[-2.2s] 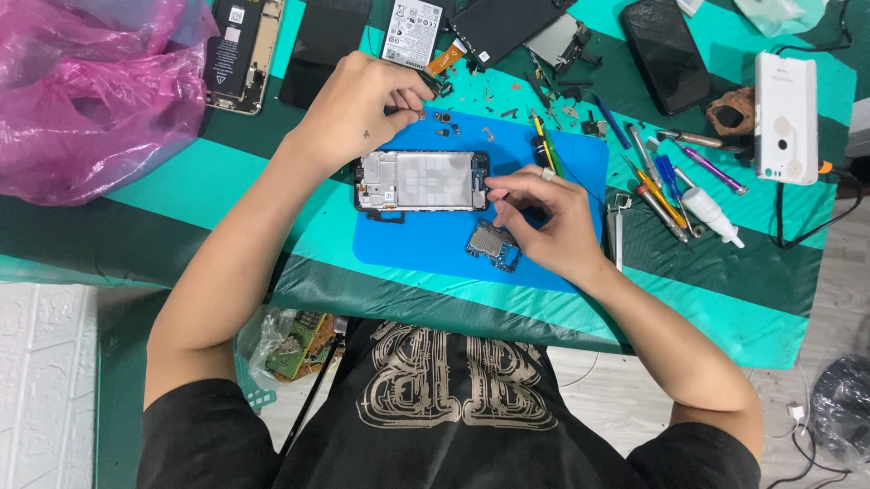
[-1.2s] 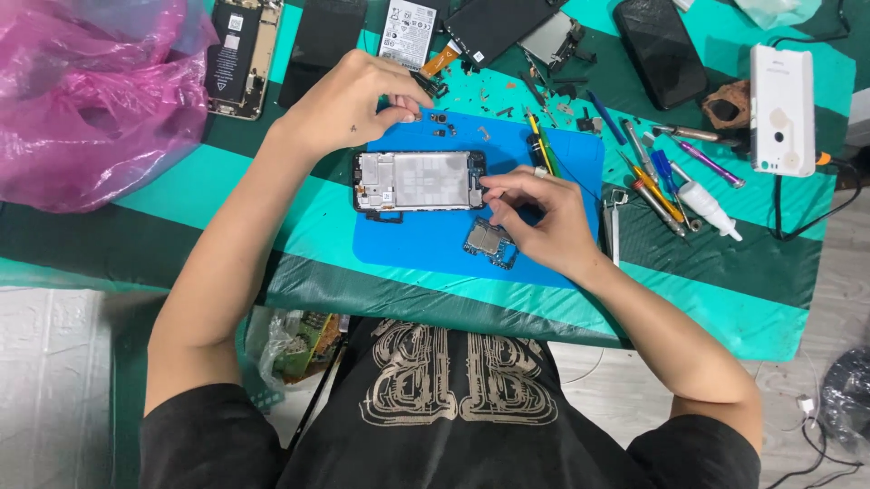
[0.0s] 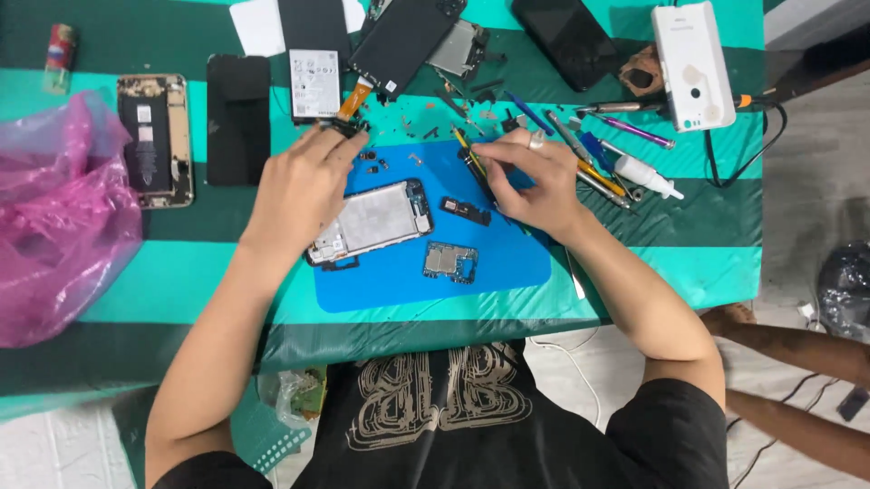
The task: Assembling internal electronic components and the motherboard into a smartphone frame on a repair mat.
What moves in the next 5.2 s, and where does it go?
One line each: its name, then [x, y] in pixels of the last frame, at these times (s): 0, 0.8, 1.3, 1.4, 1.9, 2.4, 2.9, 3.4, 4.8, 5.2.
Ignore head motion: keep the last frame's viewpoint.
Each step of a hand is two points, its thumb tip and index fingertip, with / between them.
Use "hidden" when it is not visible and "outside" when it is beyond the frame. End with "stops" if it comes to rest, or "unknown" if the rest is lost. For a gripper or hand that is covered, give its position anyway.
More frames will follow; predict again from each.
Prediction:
yellow precision screwdriver: [470, 152] [470, 152] [470, 152] [470, 152] [468, 146] [469, 148] [473, 157] [473, 151] [473, 173] [474, 171]
green tweezers: [482, 166] [482, 166] [482, 166] [482, 166] [492, 169] [503, 172] [487, 157] [483, 154] [475, 166] [468, 176]
black cylindrical tool: [474, 170] [474, 170] [474, 170] [474, 170] [486, 175] [496, 174] [506, 168] [504, 170] [492, 180] [465, 187]
left hand: [345, 161]/[365, 144] [361, 145]/[358, 145] [363, 148]/[357, 151] [357, 143]/[355, 149] [361, 144]/[352, 154] [370, 155]/[369, 150] [373, 149]/[374, 148] [393, 165]/[386, 166] [412, 175]/[412, 169] [416, 177]/[427, 163]
right hand: [484, 156]/[469, 151] [511, 140]/[494, 144] [473, 184]/[477, 161] [478, 182]/[483, 163] [491, 188]/[488, 163] [492, 186]/[484, 153] [502, 179]/[493, 152] [480, 169]/[486, 156] [456, 179]/[469, 161] [458, 176]/[461, 171]

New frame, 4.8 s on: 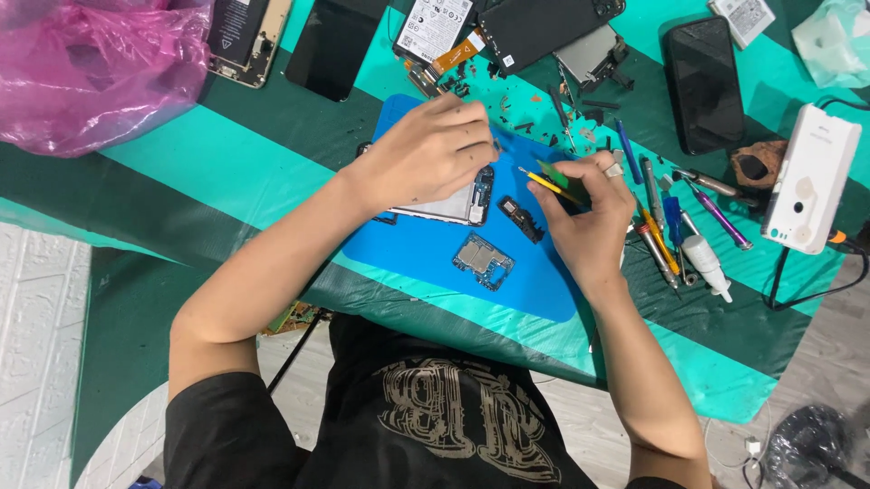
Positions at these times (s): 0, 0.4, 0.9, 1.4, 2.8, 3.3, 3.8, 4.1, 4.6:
yellow precision screwdriver: [546, 183] [551, 182] [556, 181] [537, 199] hidden [548, 212] [548, 216] [548, 223] [563, 223]
green tweezers: [556, 178] [548, 186] [569, 196] [546, 207] hidden hidden hidden [566, 219] [566, 219]
black cylindrical tool: [565, 200] [538, 195] [551, 190] hidden [547, 186] stops
left hand: [489, 158]/[492, 152] [497, 162]/[517, 154] [497, 172]/[530, 167] [493, 163]/[524, 154] [503, 204]/[530, 201] [509, 208]/[539, 205] [508, 211]/[539, 208] [510, 211]/[546, 214] [524, 209]/[552, 195]
right hand: [529, 182]/[552, 170] [535, 180]/[542, 177] [551, 182]/[547, 172] [527, 194]/[514, 177] [526, 199]/[522, 193] [526, 203]/[527, 203] [526, 206]/[531, 209] [529, 210]/[531, 213] [536, 205]/[537, 212]

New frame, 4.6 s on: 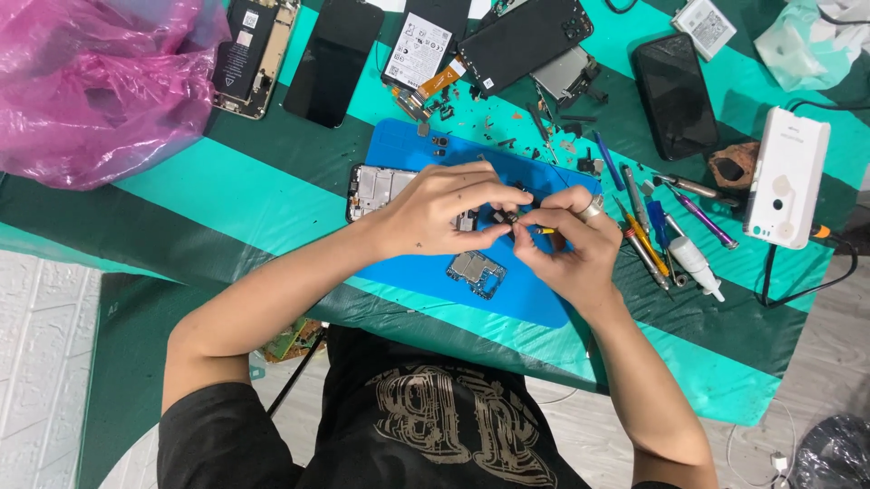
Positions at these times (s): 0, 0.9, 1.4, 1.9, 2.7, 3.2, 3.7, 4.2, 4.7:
yellow precision screwdriver: [548, 231] [557, 229] [549, 231] hidden hidden hidden [551, 265] [567, 257] [565, 255]
tiny phone component with flex connector: [513, 219] [522, 216] [518, 214] [528, 230] [527, 238] [525, 240] [526, 240] [524, 239] [521, 231]
left hand: [508, 219]/[531, 203] [512, 217]/[533, 176] [509, 216]/[531, 173] [526, 230]/[542, 198] [527, 232]/[544, 186] [525, 235]/[543, 182] [523, 236]/[540, 182] [521, 236]/[540, 184] [517, 225]/[538, 180]
right hand: [521, 215]/[522, 221] [528, 208]/[529, 213] [522, 210]/[529, 216] [536, 227]/[534, 233] [530, 245]/[535, 239] [528, 246]/[534, 244] [525, 249]/[530, 244] [529, 241]/[528, 244] [522, 233]/[523, 236]

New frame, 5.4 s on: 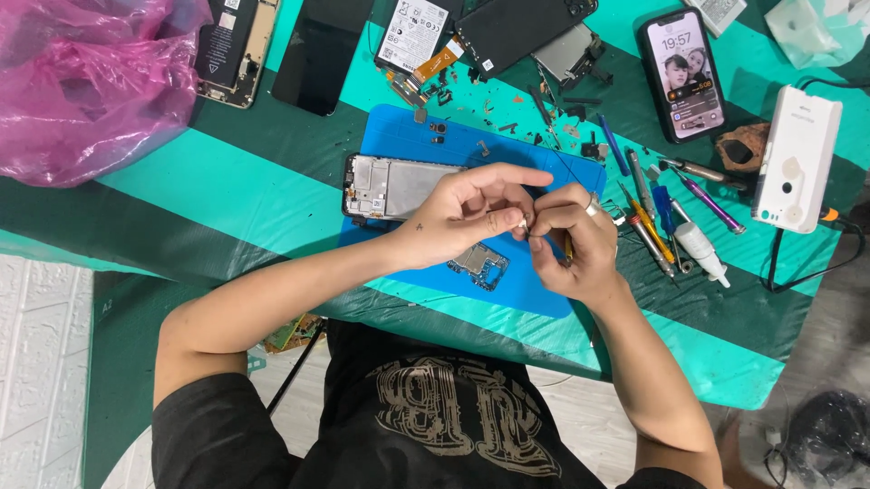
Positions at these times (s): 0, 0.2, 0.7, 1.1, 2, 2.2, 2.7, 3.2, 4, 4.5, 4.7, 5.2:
yellow precision screwdriver: [568, 249] [567, 248] [566, 248] [566, 247] [580, 248] [592, 267] hidden hidden hidden hidden hidden hidden
tiny phone component with flex connector: [523, 223] [523, 221] [524, 221] [525, 220] [520, 215] [522, 213] [527, 208] [531, 204] [519, 189] stops
left hand: [522, 213]/[548, 173] [520, 212]/[546, 166] [522, 215]/[538, 149] [519, 211]/[534, 144] [518, 203]/[529, 136] [512, 190]/[521, 127] [515, 193]/[519, 124] [522, 215]/[523, 131] [519, 202]/[518, 130] [518, 202]/[516, 128] [519, 206]/[517, 133] [522, 215]/[520, 136]
right hand: [531, 228]/[527, 230] [532, 228]/[529, 228] [532, 231]/[530, 231] [531, 233]/[529, 233] [524, 225]/[528, 229] [535, 234]/[533, 236] [540, 238]/[543, 248] [533, 206]/[527, 214] [531, 201]/[525, 208] stops

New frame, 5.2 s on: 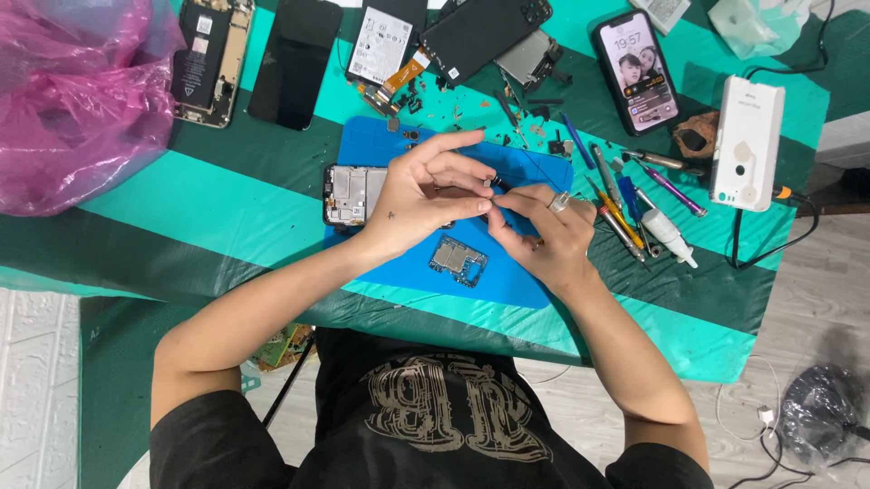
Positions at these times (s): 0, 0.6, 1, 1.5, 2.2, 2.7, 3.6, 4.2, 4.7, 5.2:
tiny phone component with flex connector: [488, 185] [492, 200] [489, 200] [485, 200] [484, 200] [477, 206] [478, 203] [479, 199] hidden hidden
left hand: [492, 211]/[485, 137] [491, 211]/[485, 142] [489, 210]/[483, 145] [485, 211]/[479, 142] [478, 208]/[484, 144] [467, 198]/[480, 142] [471, 206]/[487, 148] [474, 207]/[484, 147] [483, 210]/[486, 149] [483, 213]/[486, 151]
right hand: [493, 197]/[496, 202] [495, 199]/[493, 205] [494, 199]/[491, 200] [497, 197]/[487, 196] [498, 200]/[493, 201] [483, 213]/[484, 204] [487, 210]/[484, 207] [481, 211]/[482, 200] [488, 208]/[481, 204] [494, 206]/[486, 209]

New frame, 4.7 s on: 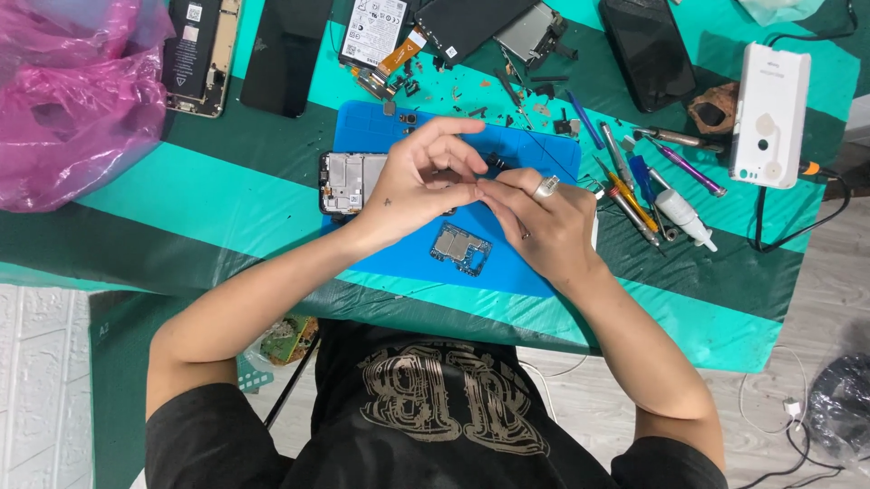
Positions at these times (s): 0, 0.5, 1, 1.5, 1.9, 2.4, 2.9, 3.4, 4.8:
yellow precision screwdriver: hidden hidden hidden hidden hidden hidden [561, 156] [539, 154] [525, 154]
left hand: [483, 193]/[485, 128] [484, 196]/[486, 130] [485, 191]/[482, 123] [486, 189]/[483, 119] [486, 190]/[483, 118] [463, 172]/[479, 125] [366, 73]/[386, 65] [373, 101]/[385, 52] [339, 97]/[371, 84]
right hand: [489, 189]/[481, 186] [494, 187]/[486, 190] [496, 174]/[493, 174] [502, 171]/[495, 170] [497, 174]/[490, 170] [510, 163]/[509, 153] [524, 154]/[536, 128] [551, 166]/[523, 125] [508, 183]/[509, 174]

